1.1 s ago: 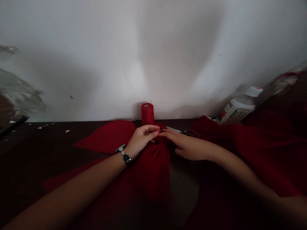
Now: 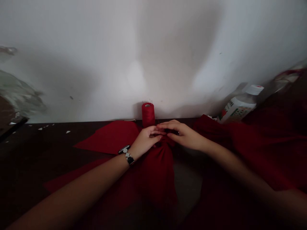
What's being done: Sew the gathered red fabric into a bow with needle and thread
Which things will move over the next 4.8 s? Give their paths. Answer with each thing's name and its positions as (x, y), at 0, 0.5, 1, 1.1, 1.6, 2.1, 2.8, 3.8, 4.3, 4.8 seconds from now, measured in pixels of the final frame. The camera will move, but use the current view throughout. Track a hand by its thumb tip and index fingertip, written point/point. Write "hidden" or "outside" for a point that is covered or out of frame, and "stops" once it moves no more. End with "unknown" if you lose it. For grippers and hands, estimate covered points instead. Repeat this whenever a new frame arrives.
black-handled scissors: (185, 132) (185, 132) (185, 132) (185, 132) (185, 132) (188, 132) (181, 131) (172, 134) stops
left hand: (163, 137)/(164, 130) (162, 138)/(159, 135) (160, 137)/(159, 132) (158, 133)/(159, 133) stops
right hand: (169, 134)/(156, 128) (170, 135)/(157, 125) (169, 137)/(156, 124) (170, 137)/(156, 124) (182, 127)/(178, 126) (190, 134)/(193, 134) (181, 141)/(192, 138) (174, 144)/(179, 140) (173, 144)/(179, 141) (174, 142)/(180, 140)

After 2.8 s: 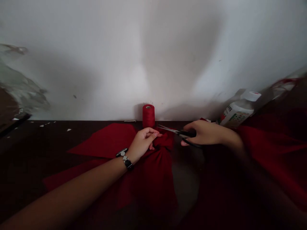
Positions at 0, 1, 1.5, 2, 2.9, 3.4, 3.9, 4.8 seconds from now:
red fabric bow: (157, 160) (157, 160) (158, 161) (157, 161) (159, 171) stops
black-handled scissors: (180, 133) (172, 135) (171, 136) (172, 135) (187, 132) stops
left hand: (158, 133)/(158, 136) (158, 133)/(159, 135) (158, 134)/(159, 135) (158, 133)/(159, 135) (164, 143)/(165, 143) (166, 142)/(167, 144) (169, 143)/(168, 146) (166, 146)/(166, 148)
right hand: (180, 143)/(191, 140) (173, 146)/(178, 142) (172, 146)/(178, 144) (173, 144)/(179, 142) (165, 142)/(165, 142) (172, 147)/(174, 146) (178, 142)/(171, 139) (167, 144)/(168, 145)

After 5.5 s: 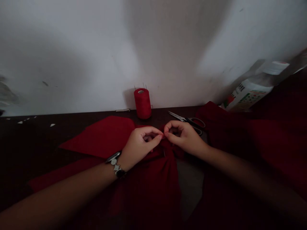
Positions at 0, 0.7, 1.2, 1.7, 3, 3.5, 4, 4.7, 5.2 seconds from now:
left hand: (161, 137)/(163, 137) (162, 137)/(163, 140) (162, 136)/(163, 140) (161, 136)/(162, 139) (160, 133)/(160, 136) (159, 133)/(162, 137) (159, 132)/(161, 138) (161, 134)/(162, 130) (163, 135)/(163, 139)
right hand: (165, 136)/(166, 137) (164, 134)/(165, 135) (163, 137)/(165, 136) (164, 137)/(165, 136) (166, 136)/(166, 136) (168, 136)/(169, 134) (168, 133)/(170, 131) (165, 135)/(167, 134) (164, 136)/(165, 137)

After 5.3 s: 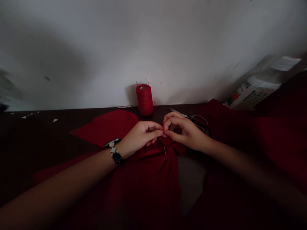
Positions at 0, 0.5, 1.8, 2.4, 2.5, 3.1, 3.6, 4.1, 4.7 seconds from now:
left hand: (164, 132)/(164, 137) (165, 133)/(167, 135) (164, 132)/(166, 134) (164, 131)/(166, 134) (164, 131)/(165, 135) (163, 131)/(164, 135) (163, 131)/(166, 133) (163, 131)/(165, 134) (162, 130)/(160, 123)
right hand: (165, 133)/(166, 134) (165, 132)/(169, 124) (166, 132)/(169, 126) (168, 132)/(166, 134) (168, 132)/(166, 134) (169, 134)/(168, 137) (168, 128)/(168, 128) (163, 135)/(167, 132) (165, 134)/(165, 136)

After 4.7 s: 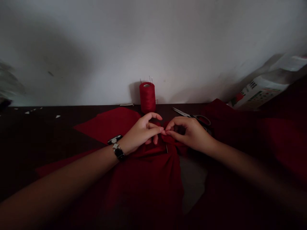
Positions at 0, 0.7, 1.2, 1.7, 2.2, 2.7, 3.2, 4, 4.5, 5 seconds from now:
left hand: (164, 129)/(162, 121) (166, 133)/(163, 126) (166, 134)/(163, 126) (167, 132)/(168, 128) (167, 131)/(167, 133) (164, 130)/(162, 131) (168, 132)/(166, 132) (166, 128)/(164, 129) (167, 129)/(165, 132) (165, 129)/(165, 132)

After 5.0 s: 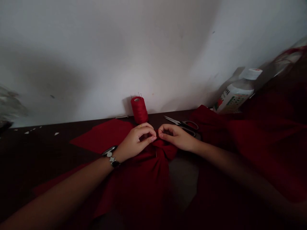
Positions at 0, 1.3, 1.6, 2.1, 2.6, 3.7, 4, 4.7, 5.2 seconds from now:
left hand: (156, 137)/(157, 139) (154, 140)/(153, 143) (155, 141)/(153, 143) (155, 140)/(151, 144) (153, 141)/(149, 144) (155, 142)/(152, 146) (156, 144)/(153, 147) stops
right hand: (159, 136)/(160, 138) (159, 138)/(161, 140) (159, 140)/(161, 142) (159, 141)/(161, 143) (160, 135)/(161, 135) (160, 146)/(162, 144) (163, 148)/(165, 146) (163, 144)/(162, 147) (162, 141)/(162, 144)

